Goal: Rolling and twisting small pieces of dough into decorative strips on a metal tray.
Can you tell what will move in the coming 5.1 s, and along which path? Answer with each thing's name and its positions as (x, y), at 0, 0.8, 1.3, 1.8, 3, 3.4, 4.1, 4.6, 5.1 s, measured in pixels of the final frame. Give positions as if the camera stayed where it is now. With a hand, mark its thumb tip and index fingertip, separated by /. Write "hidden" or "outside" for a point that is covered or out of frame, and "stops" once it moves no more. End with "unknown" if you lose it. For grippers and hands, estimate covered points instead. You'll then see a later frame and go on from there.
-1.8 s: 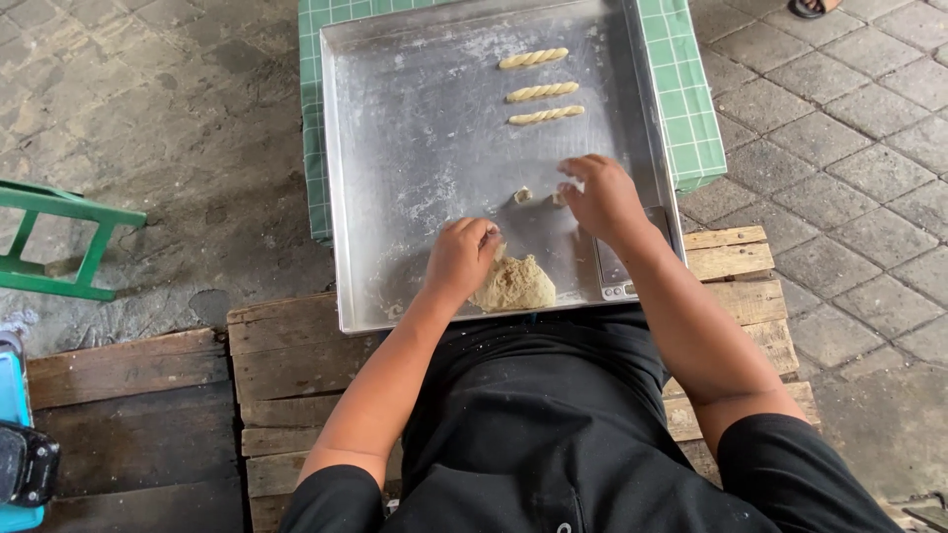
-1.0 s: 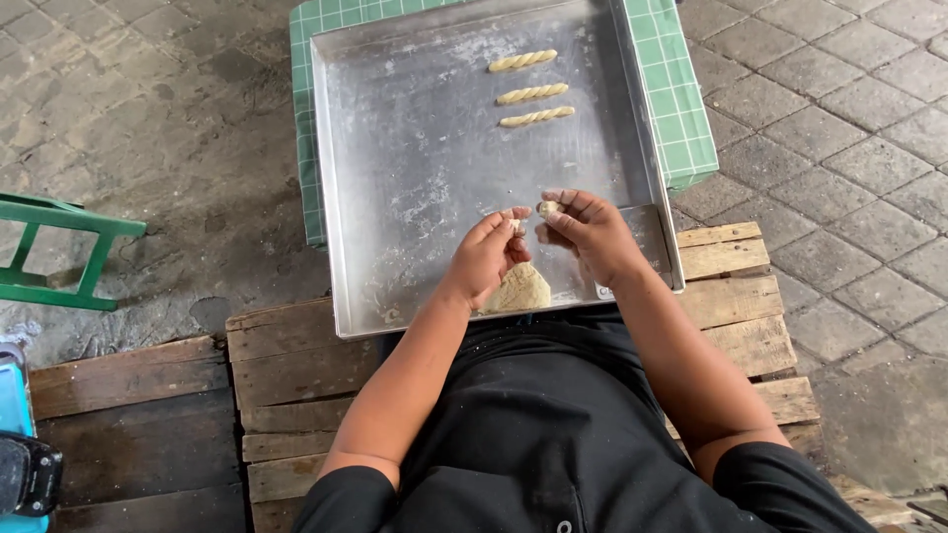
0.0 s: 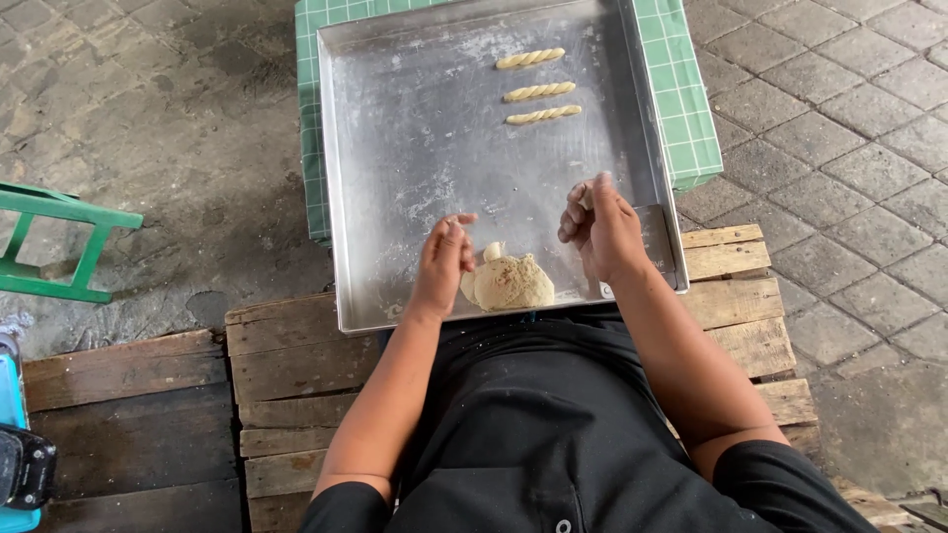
small dough ball: (493, 232) (460, 226) (460, 226) (460, 226) (460, 226) (456, 221) hidden hidden hidden
small dough ball: (587, 197) hidden hidden hidden hidden (549, 176) stops
left hand: (454, 223)/(473, 219) (526, 251)/(534, 185) (458, 240)/(492, 183) (449, 211)/(511, 172) (451, 216)/(507, 209) (466, 230)/(454, 214) (459, 220)/(514, 208) (436, 275)/(446, 204) (423, 246)/(458, 188)
right hand: (606, 176)/(572, 197) (548, 201)/(521, 148) (457, 372)/(443, 246) (442, 385)/(410, 279) (512, 258)/(520, 255) (566, 182)/(566, 165) (466, 288)/(459, 257) (418, 368)/(406, 249) (427, 304)/(428, 185)

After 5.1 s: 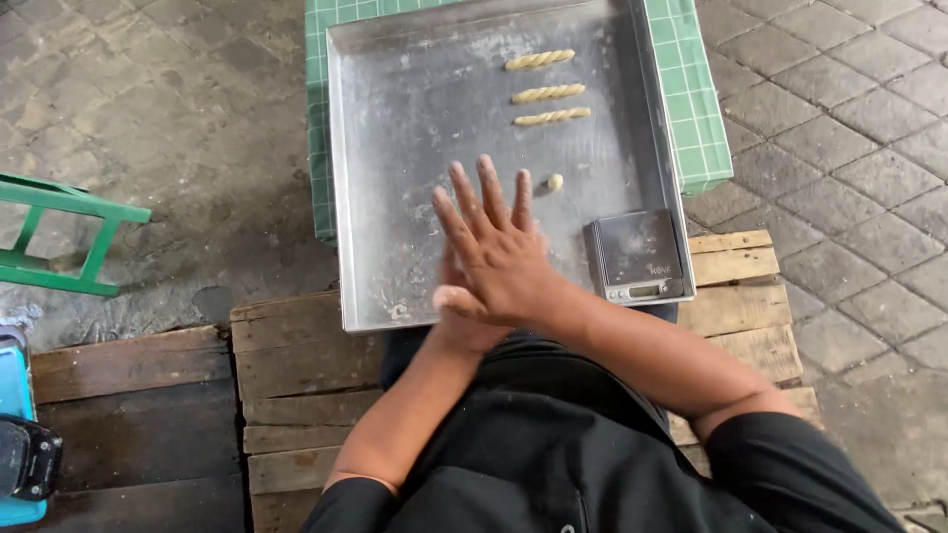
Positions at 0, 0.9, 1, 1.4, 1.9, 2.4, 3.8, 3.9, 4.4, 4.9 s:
small dough ball: hidden (504, 285) (502, 284) (514, 253) (526, 221) (536, 194) stops
left hand: (428, 253)/(464, 194) (459, 233)/(523, 203) (455, 227)/(533, 200) (484, 230)/(538, 216) (527, 237)/(536, 228) (520, 206)/(519, 168) (531, 199)/(536, 180) (526, 195)/(536, 179) (534, 206)/(539, 185) (534, 197)/(539, 184)
right hand: (432, 313)/(435, 194) (562, 252)/(522, 154) (618, 216)/(552, 141) (460, 329)/(476, 214) (607, 177)/(614, 151) (587, 222)/(593, 192) (570, 199)/(567, 178) (570, 198)/(566, 179) (565, 205)/(561, 182) (562, 201)/(559, 180)

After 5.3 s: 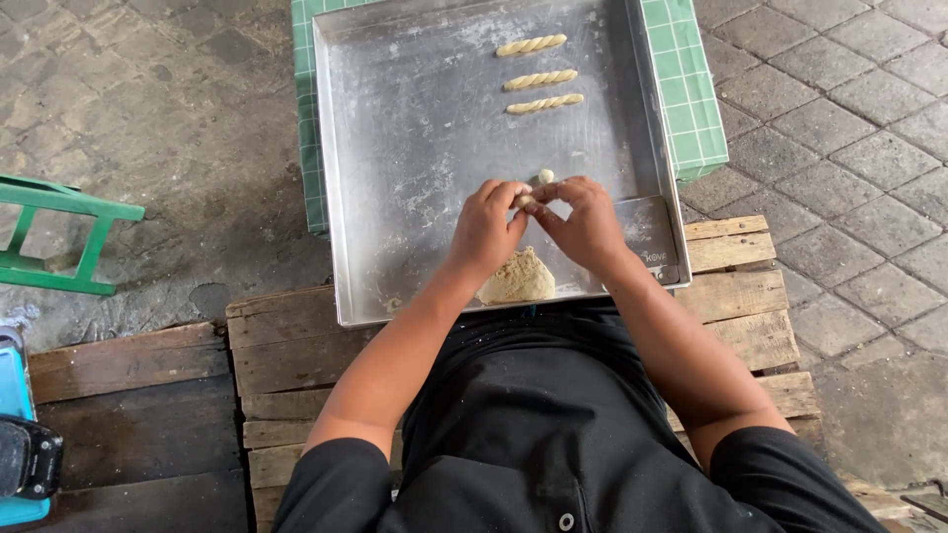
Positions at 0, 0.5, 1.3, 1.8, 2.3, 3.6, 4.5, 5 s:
small dough ball: (524, 201) (513, 238) (491, 238) (506, 254) (505, 251) hidden hidden (502, 214)
left hand: (522, 208)/(524, 193) (518, 239)/(519, 229) (479, 237)/(488, 227) (501, 255)/(505, 242) (496, 252)/(495, 239) (436, 227)/(500, 193) (450, 230)/(493, 207) (500, 210)/(503, 190)
right hand: (532, 206)/(534, 199) (523, 238)/(533, 236) (532, 269)/(536, 273) (525, 245)/(536, 253) (526, 263)/(522, 263) (443, 344)/(447, 215) (462, 278)/(476, 164) (636, 210)/(649, 153)

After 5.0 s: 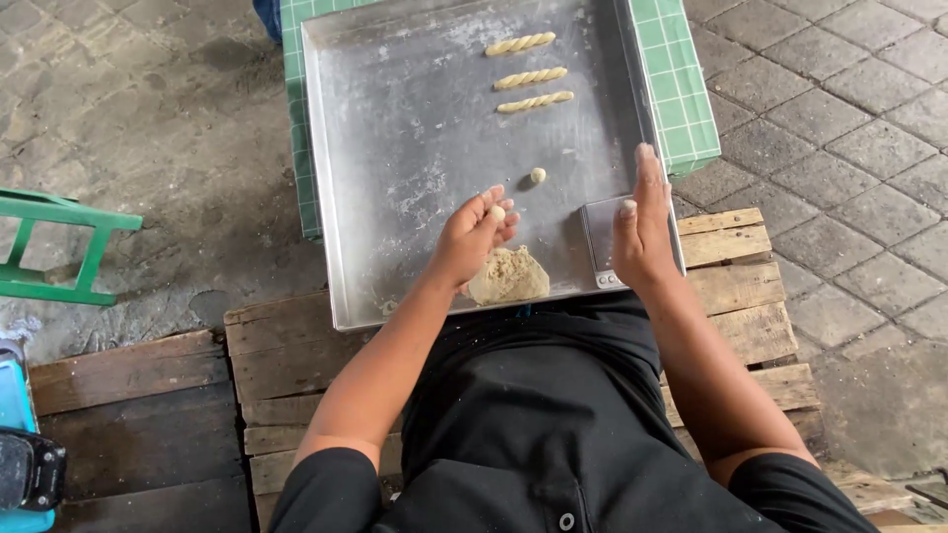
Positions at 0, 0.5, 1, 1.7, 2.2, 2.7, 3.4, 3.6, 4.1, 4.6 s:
small dough ball: (496, 215) (524, 169) (522, 173) (519, 199) (547, 221) (567, 252) hidden hidden hidden hidden
small dough ball: (538, 175) (538, 175) (539, 176) (543, 179) (606, 179) (630, 238) (501, 234) (524, 215) (559, 225) (557, 230)
left hand: (494, 211)/(496, 190) (505, 202)/(502, 167) (515, 189)/(517, 170) (523, 211)/(521, 195) (551, 231)/(553, 213) (534, 266)/(546, 239) (501, 239)/(498, 226) (479, 228)/(482, 211) (461, 425)/(502, 367) unknown
right hand: (629, 206)/(640, 149) (599, 214)/(612, 164) (543, 195)/(548, 161) (568, 196)/(565, 167) (593, 188)/(593, 164) (639, 249)/(641, 223) (500, 249)/(503, 226) (523, 222)/(521, 209) (560, 229)/(560, 218) (558, 236)/(561, 223)

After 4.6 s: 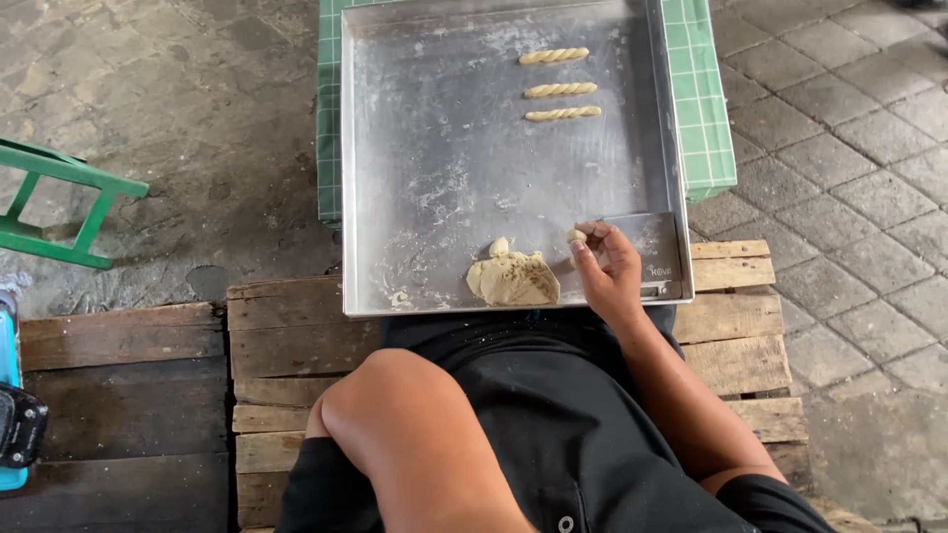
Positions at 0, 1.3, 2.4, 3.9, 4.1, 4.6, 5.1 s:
small dough ball: (578, 237) (552, 252) (539, 246) (534, 253) stops
right hand: (577, 243)/(582, 231) (553, 258)/(555, 250) (543, 252)/(548, 245) (532, 263)/(545, 251) (532, 264)/(545, 255) (530, 265)/(543, 245) (540, 256)/(541, 242)

